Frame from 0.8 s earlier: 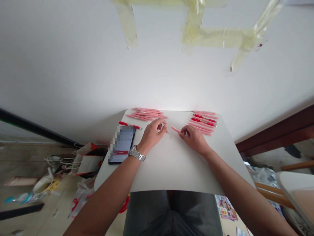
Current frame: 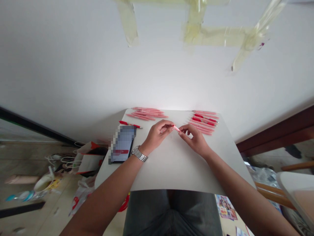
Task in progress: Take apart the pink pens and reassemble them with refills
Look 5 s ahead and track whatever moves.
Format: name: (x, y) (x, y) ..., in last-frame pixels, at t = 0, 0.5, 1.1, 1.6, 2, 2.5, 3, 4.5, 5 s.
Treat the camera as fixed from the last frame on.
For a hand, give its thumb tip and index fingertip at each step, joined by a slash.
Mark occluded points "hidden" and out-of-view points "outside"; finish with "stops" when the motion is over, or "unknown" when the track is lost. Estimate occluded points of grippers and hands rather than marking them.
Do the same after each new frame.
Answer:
left hand: (174, 129)/(174, 127) (173, 137)/(174, 132) (173, 137)/(173, 137) (170, 128)/(171, 128) (169, 124)/(170, 123) (171, 126)/(170, 125) (173, 128)/(173, 126) (168, 133)/(168, 131) (168, 133)/(168, 131)

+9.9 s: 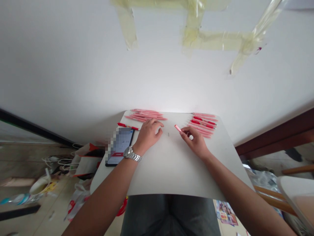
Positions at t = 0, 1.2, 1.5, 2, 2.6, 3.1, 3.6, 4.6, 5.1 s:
left hand: (160, 128)/(164, 127) (153, 133)/(158, 132) (153, 134)/(158, 133) (160, 133)/(159, 134) (163, 133)/(161, 133) (163, 132)/(162, 134) (162, 130)/(162, 133) (167, 125)/(166, 123) (169, 124)/(168, 122)

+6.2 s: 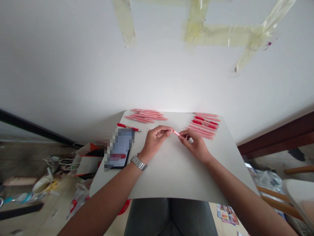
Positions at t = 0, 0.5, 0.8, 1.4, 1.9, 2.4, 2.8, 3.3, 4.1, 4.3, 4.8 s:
pink pen upper barrel: (177, 134) (177, 134) (177, 134) (177, 136) (182, 132) (183, 132) (186, 130) (185, 131) (183, 132) (184, 130) (186, 129)
left hand: (173, 132)/(173, 130) (172, 133)/(173, 131) (173, 133)/(174, 132) (174, 133)/(174, 131) (172, 131)/(172, 129) (171, 131)/(172, 130) (169, 129)/(171, 129) (170, 130)/(172, 131) (174, 138)/(176, 139) (173, 137)/(176, 136) (166, 129)/(168, 130)
right hand: (180, 137)/(179, 137) (180, 138)/(179, 137) (180, 137)/(179, 137) (179, 139)/(178, 138) (183, 135)/(181, 135) (181, 136)/(183, 134) (185, 133)/(186, 130) (183, 134)/(184, 132) (182, 135)/(184, 134) (184, 133)/(185, 132) (185, 132)/(187, 131)

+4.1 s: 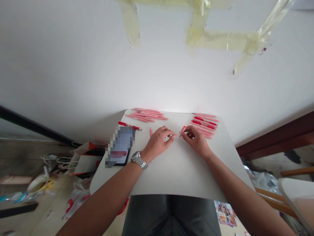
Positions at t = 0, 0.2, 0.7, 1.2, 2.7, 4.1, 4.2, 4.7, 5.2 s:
white pen refill: hidden hidden hidden (150, 137) (150, 137) (148, 134) (147, 135) (165, 130) (166, 128)
small pale pink pen tip: (174, 134) (174, 133) (167, 127) (159, 119) hidden hidden hidden hidden hidden
left hand: (174, 137)/(176, 137) (174, 136)/(176, 135) (167, 128)/(169, 129) (159, 121)/(161, 121) (147, 132)/(147, 133) (148, 133)/(144, 137) (149, 132)/(145, 136) (167, 128)/(164, 131) (167, 125)/(167, 126)

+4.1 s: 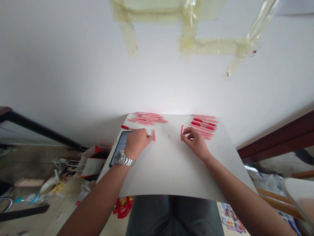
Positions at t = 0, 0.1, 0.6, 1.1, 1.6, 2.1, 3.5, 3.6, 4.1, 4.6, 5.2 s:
white pen refill: (149, 136) (148, 137) (164, 132) (165, 130) (165, 127) (165, 125) (173, 131) stops
left hand: (149, 135)/(145, 139) (149, 135)/(146, 138) (166, 130)/(163, 133) (166, 127)/(166, 128) (166, 126)/(165, 126) (163, 124)/(162, 124) (174, 132)/(173, 133) (174, 132)/(173, 133) (171, 130)/(173, 129) (169, 128)/(170, 128) (169, 128)/(170, 128)
right hand: (182, 135)/(183, 134) (182, 135)/(183, 134) (181, 135)/(183, 134) (182, 135)/(183, 134) (183, 135)/(183, 132) (181, 137)/(180, 136) (180, 139)/(177, 136) stops

